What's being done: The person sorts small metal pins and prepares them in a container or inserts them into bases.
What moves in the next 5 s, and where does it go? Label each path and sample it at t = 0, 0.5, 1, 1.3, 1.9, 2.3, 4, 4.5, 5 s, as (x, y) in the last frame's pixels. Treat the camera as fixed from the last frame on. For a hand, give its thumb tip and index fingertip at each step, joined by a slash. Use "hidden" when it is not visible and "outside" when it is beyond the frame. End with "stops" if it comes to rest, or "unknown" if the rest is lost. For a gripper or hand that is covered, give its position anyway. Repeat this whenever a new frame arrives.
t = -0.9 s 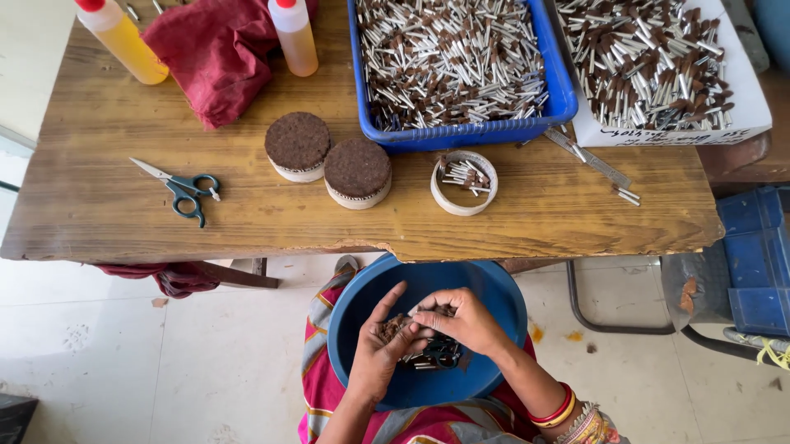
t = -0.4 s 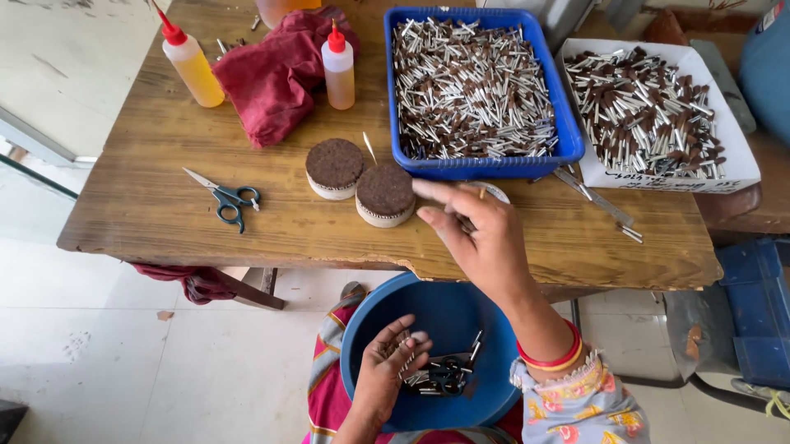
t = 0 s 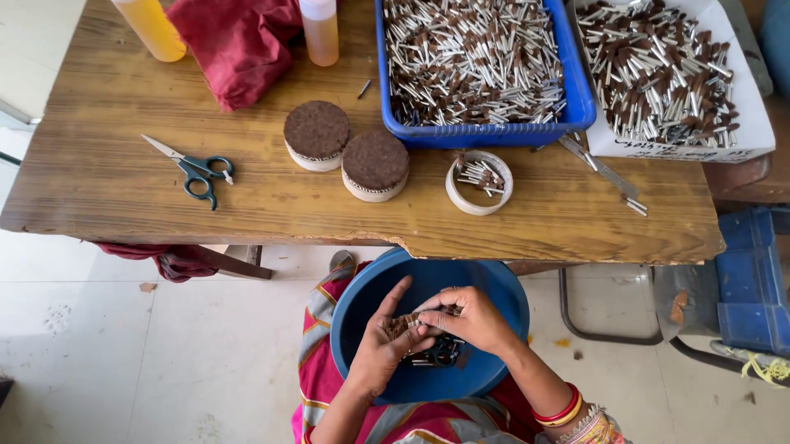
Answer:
left hand: (423, 328)/(407, 281) (430, 330)/(417, 282) (422, 325)/(409, 284) (423, 326)/(410, 283) (423, 326)/(414, 286) (423, 328)/(412, 291) (403, 306)/(401, 289) (392, 285)/(406, 265) (420, 317)/(412, 285)
right hand: (429, 310)/(424, 308) (439, 304)/(433, 309) (428, 302)/(423, 302) (435, 294)/(434, 304) (421, 310)/(416, 311) (436, 304)/(422, 313) (472, 118)/(471, 86) (422, 307)/(415, 310) (423, 302)/(421, 306)

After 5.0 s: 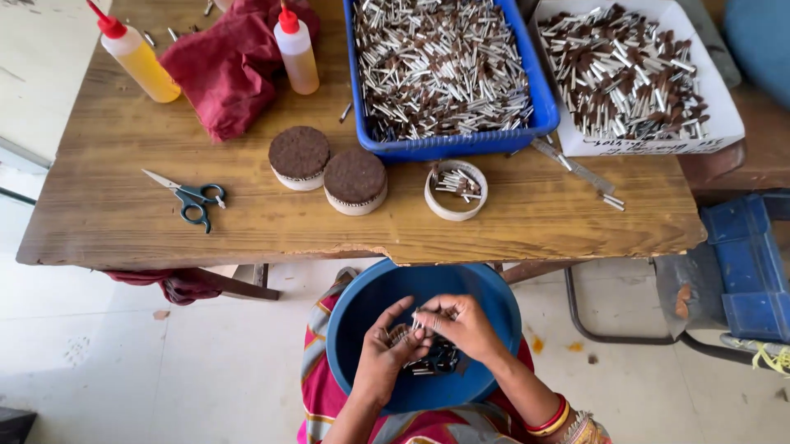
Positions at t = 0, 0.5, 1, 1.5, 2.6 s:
left hand: (419, 331)/(410, 299) (406, 321)/(397, 298) (399, 322)/(391, 298) (419, 331)/(401, 287) (421, 335)/(409, 296)
right hand: (421, 316)/(420, 320) (415, 305)/(418, 307) (433, 206)/(432, 202) (439, 296)/(433, 305) (432, 314)/(422, 314)

